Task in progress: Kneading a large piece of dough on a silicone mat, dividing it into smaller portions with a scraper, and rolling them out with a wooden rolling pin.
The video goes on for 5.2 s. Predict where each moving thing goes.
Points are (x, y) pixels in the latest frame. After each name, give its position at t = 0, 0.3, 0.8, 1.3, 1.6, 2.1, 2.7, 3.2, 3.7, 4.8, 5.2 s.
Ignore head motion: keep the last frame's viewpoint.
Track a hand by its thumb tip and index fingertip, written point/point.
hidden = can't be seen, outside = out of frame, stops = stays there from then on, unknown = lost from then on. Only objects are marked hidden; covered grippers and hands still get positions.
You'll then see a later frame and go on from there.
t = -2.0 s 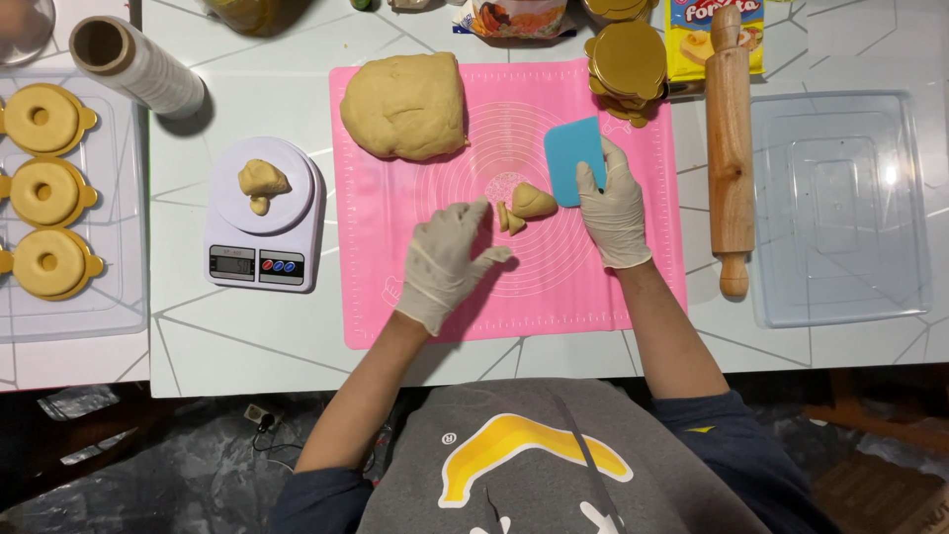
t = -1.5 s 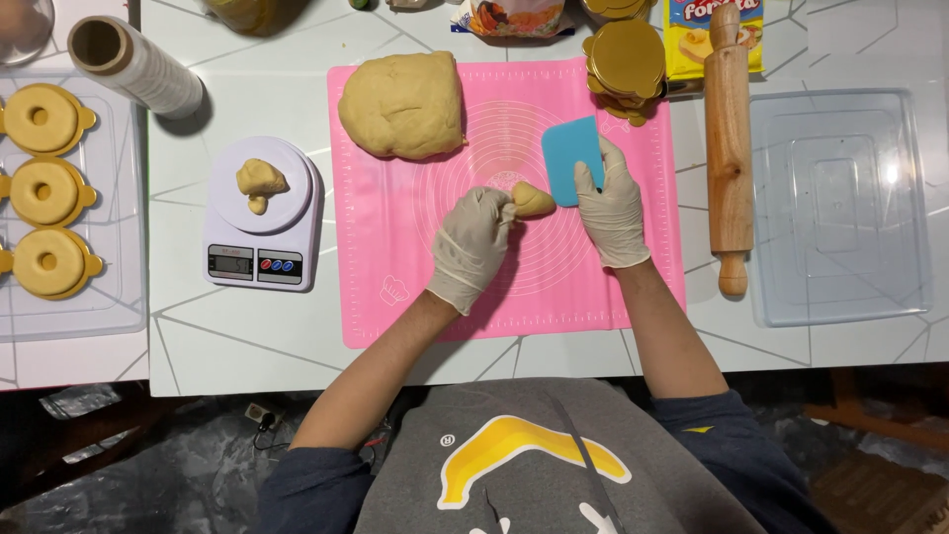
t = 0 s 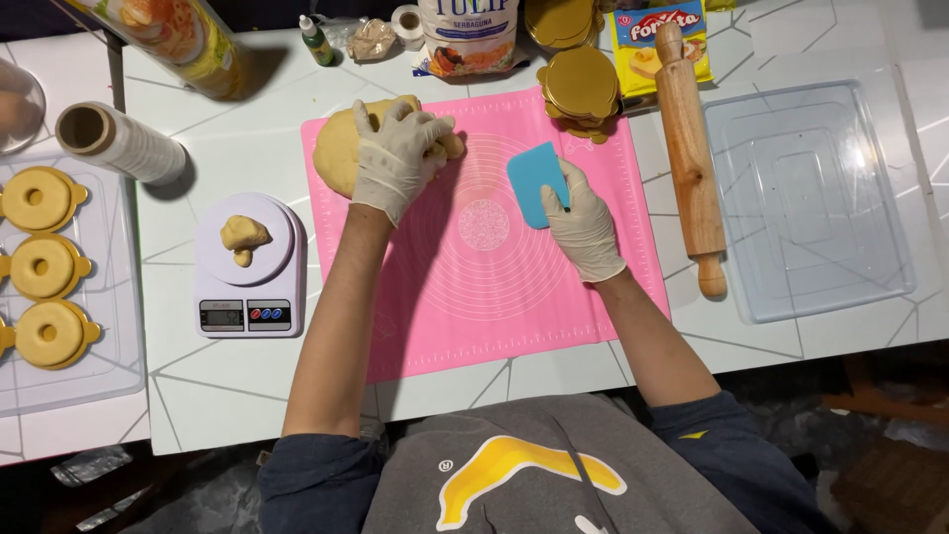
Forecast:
wooden rolling pin: (690, 160) (690, 160) (690, 160) (690, 160) (690, 160) (690, 160) (683, 137) (539, 176) (476, 222) (473, 224) (473, 230)
blue dough scraper: (538, 185) (542, 187) (595, 202) (587, 197) stops
small dough portion: (243, 234) (243, 234) (240, 231) (244, 235) (463, 241) (483, 243) (487, 245) (483, 230) (464, 234) stops
left hand: (430, 143)/(439, 139) (451, 193)/(447, 117) (264, 230)/(219, 209) (253, 234)/(233, 223) (480, 239)/(467, 223) (493, 252)/(483, 242) (501, 261)/(490, 205) (516, 248)/(476, 209) (446, 219)/(433, 183) (441, 206)/(424, 216) (479, 228)/(482, 211)
right hand: (548, 186)/(559, 160) (547, 186)/(558, 158) (604, 211)/(637, 171) (568, 224)/(570, 193) (538, 238)/(534, 211) (490, 251)/(486, 234) (665, 186)/(698, 177) (573, 225)/(597, 174) (498, 241)/(494, 197) (509, 184)/(526, 199) (497, 199)/(499, 184)

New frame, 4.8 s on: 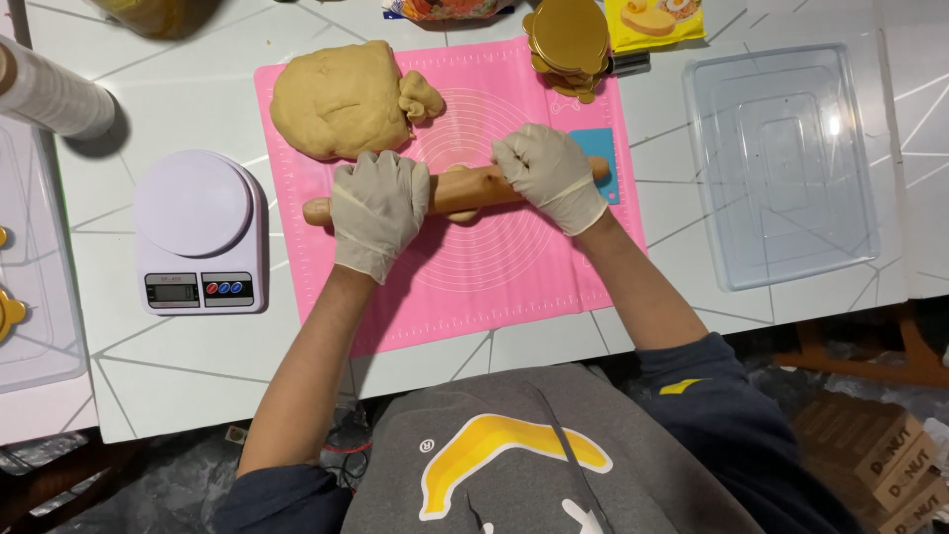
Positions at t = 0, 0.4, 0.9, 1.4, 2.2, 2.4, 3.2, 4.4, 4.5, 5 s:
wooden rolling pin: (457, 191) (457, 199) (469, 242) (453, 211) (445, 180) (439, 151) (447, 180) (454, 209) (459, 223) (455, 219)
left hand: (423, 172)/(404, 183) (464, 196)/(466, 177) (467, 266)/(439, 193) (428, 233)/(410, 188) (411, 169)/(379, 109) (388, 112)/(358, 47) (408, 181)/(396, 129) (411, 219)/(410, 173) (415, 242)/(414, 198) (440, 236)/(408, 180)
right hand: (495, 148)/(514, 165) (483, 165)/(485, 149) (497, 260)/(501, 208) (489, 215)/(502, 183) (474, 166)/(475, 104) (469, 97)/(461, 49) (490, 154)/(481, 120) (504, 192)/(495, 160) (509, 219)/(501, 183) (489, 221)/(507, 161)

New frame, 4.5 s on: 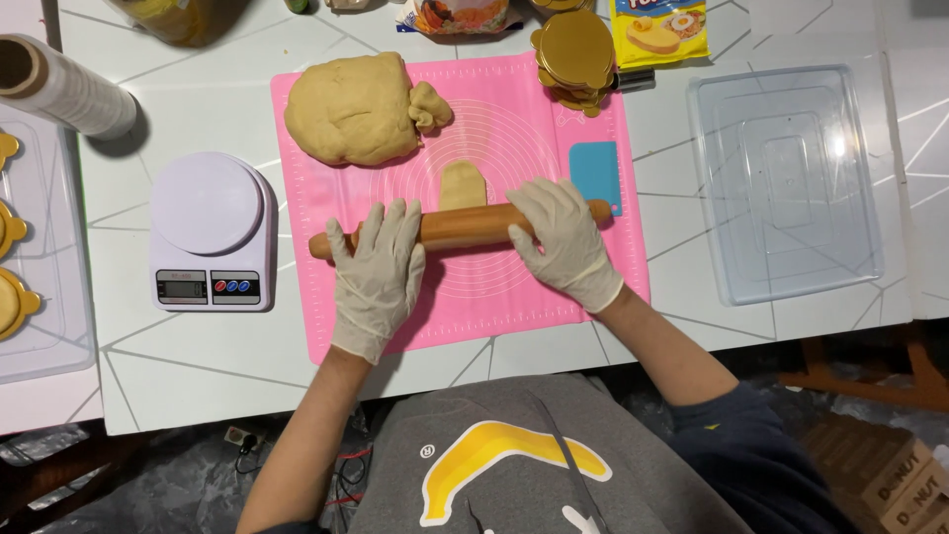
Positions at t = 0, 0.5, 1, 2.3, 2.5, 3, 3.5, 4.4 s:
wooden rolling pin: (461, 228) (458, 225) (451, 175) (455, 223) (456, 222) (452, 197) (447, 163) (460, 225)
left hand: (418, 247)/(418, 204) (442, 240)/(413, 186) (418, 139)/(396, 78) (440, 246)/(423, 192) (444, 242)/(426, 189) (439, 191)/(418, 138) (429, 129)/(408, 65) (463, 228)/(446, 202)
right hand: (510, 227)/(504, 191) (491, 228)/(510, 169) (481, 121)/(484, 61) (497, 238)/(498, 188) (494, 240)/(498, 187) (488, 179)/(486, 137) (475, 105)/(471, 52) (502, 195)/(496, 186)

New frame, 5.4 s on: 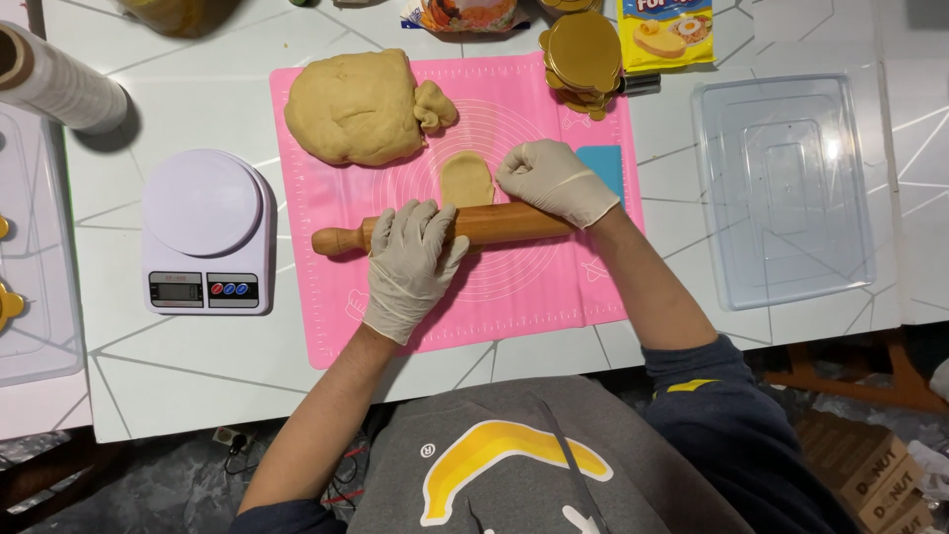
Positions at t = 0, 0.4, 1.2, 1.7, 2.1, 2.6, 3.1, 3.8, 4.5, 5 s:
wooden rolling pin: (466, 227) (465, 228) (465, 226) (468, 219) (468, 205) (471, 223) (455, 178) (463, 245) (469, 266) (455, 194)
left hand: (466, 236)/(453, 206) (465, 235)/(452, 205) (464, 236)/(450, 202) (459, 219)/(443, 191) (458, 196)/(442, 176) (462, 235)/(453, 200) (442, 143)/(429, 81) (457, 269)/(440, 217) (467, 305)/(449, 254) (442, 156)/(431, 91)
right hand: (497, 183)/(500, 185) (488, 192)/(496, 190) (608, 237)/(583, 227) (691, 386)/(717, 389) (676, 333)/(655, 343) (589, 201)/(589, 209) (487, 107)/(486, 64) (507, 270)/(508, 221) (510, 285)/(512, 240) (492, 139)/(487, 90)

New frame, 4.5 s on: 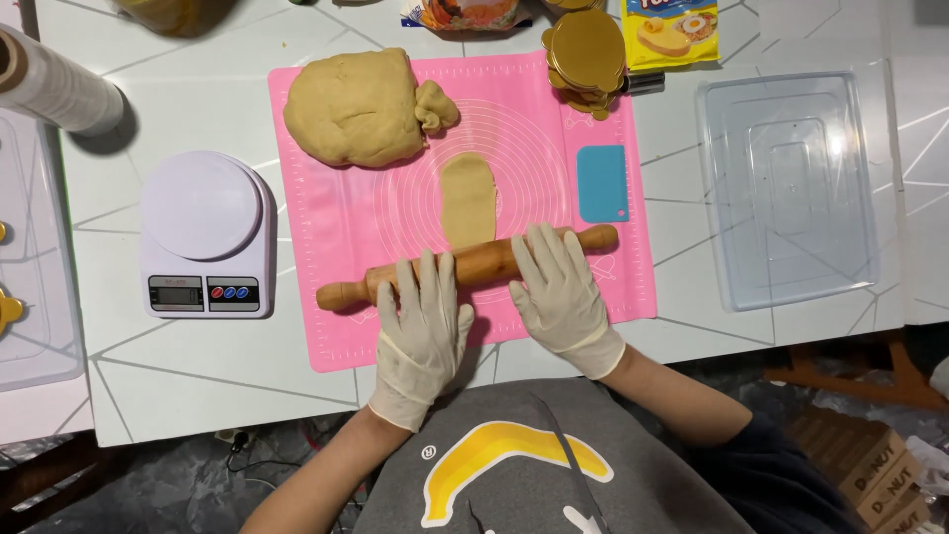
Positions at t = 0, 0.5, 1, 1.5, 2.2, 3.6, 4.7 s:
wooden rolling pin: (469, 267) (454, 194) (460, 245) (453, 193) (459, 247) (451, 214) (449, 177)
left hand: (467, 307)/(449, 255) (441, 155)/(429, 88) (453, 258)/(425, 209) (442, 159)/(423, 93) (450, 275)/(439, 222) (443, 212)/(430, 163) (437, 132)/(413, 63)
right hand: (510, 286)/(512, 240) (491, 138)/(487, 87) (495, 260)/(501, 206) (479, 154)/(484, 90) (488, 281)/(516, 223) (489, 205)/(487, 158) (485, 126)/(484, 73)

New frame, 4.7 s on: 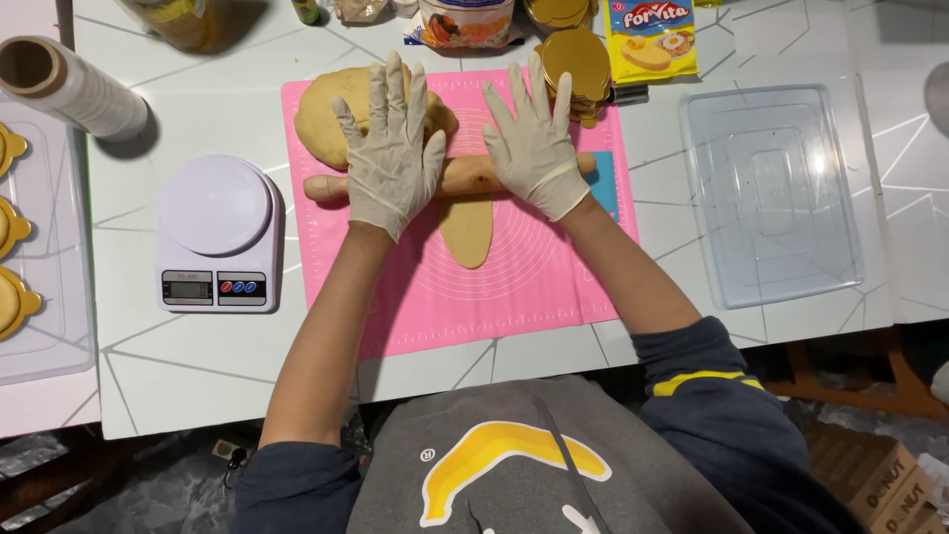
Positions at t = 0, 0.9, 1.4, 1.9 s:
wooden rolling pin: (451, 177) (476, 240) (676, 150) (677, 156)
small dough portion: (467, 220) (467, 220) (467, 220) (492, 200)
left hand: (440, 133)/(418, 71) (385, 243)/(378, 199) (462, 192)/(438, 151) (466, 176)/(453, 153)
right hand: (484, 129)/(484, 82) (514, 274)/(533, 235) (664, 198)/(702, 179) (664, 208)/(704, 190)

